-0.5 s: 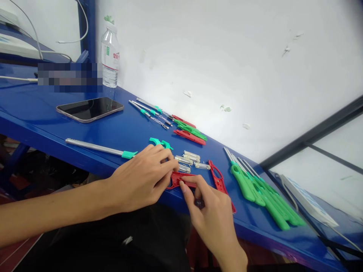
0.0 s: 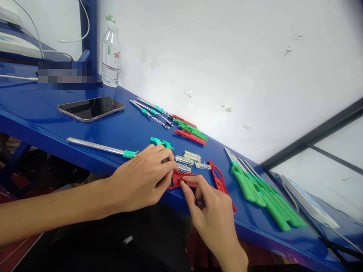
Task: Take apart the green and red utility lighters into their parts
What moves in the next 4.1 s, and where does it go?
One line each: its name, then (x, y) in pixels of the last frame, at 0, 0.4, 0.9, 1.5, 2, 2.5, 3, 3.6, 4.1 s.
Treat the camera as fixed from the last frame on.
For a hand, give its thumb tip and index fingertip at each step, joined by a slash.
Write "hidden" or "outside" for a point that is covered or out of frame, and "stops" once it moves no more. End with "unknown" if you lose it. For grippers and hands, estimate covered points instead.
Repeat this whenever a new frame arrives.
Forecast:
left hand: (171, 169)/(175, 174) (171, 172)/(172, 177) (171, 171)/(171, 178) (174, 173)/(174, 176) (171, 170)/(173, 175) (172, 172)/(172, 176) (171, 171)/(169, 178) stops

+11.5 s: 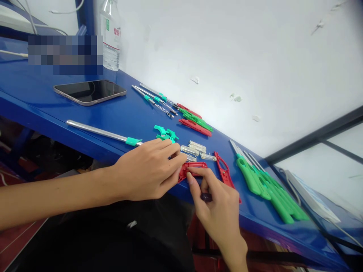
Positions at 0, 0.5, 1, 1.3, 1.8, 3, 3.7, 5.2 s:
red lighter shell half: (188, 168) (188, 170) (186, 170) (184, 170) (184, 169) (188, 175) (193, 176) (193, 180)
red lighter shell half: (225, 174) (225, 174) (225, 174) (225, 174) (225, 174) (225, 174) (251, 173) (195, 177)
metal nozzle tube with teal collar: (113, 136) (113, 136) (107, 135) (108, 135) (107, 133) (106, 129) (112, 130) (112, 130)
clear fuel tank: (191, 158) (191, 158) (191, 158) (191, 158) (189, 157) (184, 152) stops
small dark screwdriver: (206, 197) (206, 197) (205, 196) (206, 196) (205, 194) (272, 199) (279, 204) (237, 203)
left hand: (179, 165)/(175, 168) (179, 164)/(178, 167) (170, 160)/(175, 164) (169, 159)/(175, 163) (165, 150)/(173, 158) (167, 135)/(173, 146) (181, 166)/(193, 155) (153, 154)/(169, 165)
right hand: (190, 177)/(187, 174) (191, 177)/(187, 173) (192, 175)/(188, 174) (191, 174)/(188, 174) (193, 172)/(190, 176) (254, 178)/(245, 183) (255, 182)/(256, 187) (210, 189)/(206, 174)

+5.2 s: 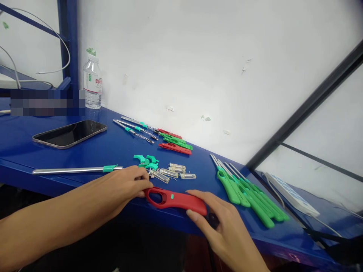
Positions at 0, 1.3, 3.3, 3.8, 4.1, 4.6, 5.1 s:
red lighter shell half: (175, 204) (176, 208) (179, 149) (174, 157) stops
red lighter shell half: (176, 199) (179, 203) (182, 146) (174, 154) stops
metal nozzle tube with teal collar: (90, 170) (90, 170) hidden (111, 167) (121, 150) (136, 125) (134, 117)
clear fuel tank: (162, 178) (162, 178) (162, 178) (160, 177) (156, 170) (148, 159) (144, 133)
left hand: (133, 185)/(150, 193) (141, 189)/(161, 193) (113, 175)/(124, 173) (104, 167)/(113, 171) unknown
right hand: (188, 210)/(185, 195) (189, 211)/(189, 203) (190, 152)/(192, 151) (180, 161)/(182, 158) stops

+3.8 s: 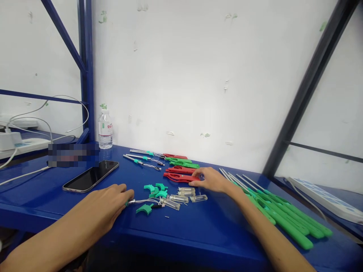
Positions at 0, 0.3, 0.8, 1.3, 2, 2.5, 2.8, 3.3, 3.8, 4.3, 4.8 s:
metal nozzle tube with teal collar: (126, 202) (134, 184) (144, 158) (141, 151) (186, 137) (164, 131) (143, 148) (143, 167) (134, 164) stops
clear fuel tank: (172, 204) (166, 198) (158, 188) (151, 163) (197, 159) (197, 164) (199, 161) (196, 167) (190, 174) stops
right hand: (189, 184)/(191, 179) (189, 184)/(191, 178) (190, 183)/(192, 179) (190, 183)/(192, 179) (190, 160)/(190, 166) (195, 165)/(196, 171) (197, 162)/(198, 168) (193, 168)/(196, 174) (183, 177)/(183, 176) (181, 176)/(179, 178) (181, 177)/(179, 178)

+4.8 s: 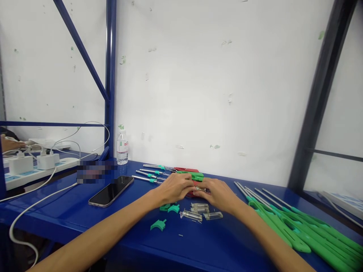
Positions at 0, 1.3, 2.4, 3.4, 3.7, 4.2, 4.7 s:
clear fuel tank: (200, 189) (220, 207) stops
green utility lighter: (286, 229) (286, 229) hidden (224, 173) (207, 175) (204, 171) (203, 170)
left hand: (195, 191)/(192, 188) (189, 190)/(185, 194) (188, 186)/(185, 193) (187, 175)/(195, 172) (188, 179)/(201, 176) (171, 173)/(185, 169) (184, 175)/(185, 169)
right hand: (193, 191)/(192, 192) (232, 188)/(238, 187) unknown

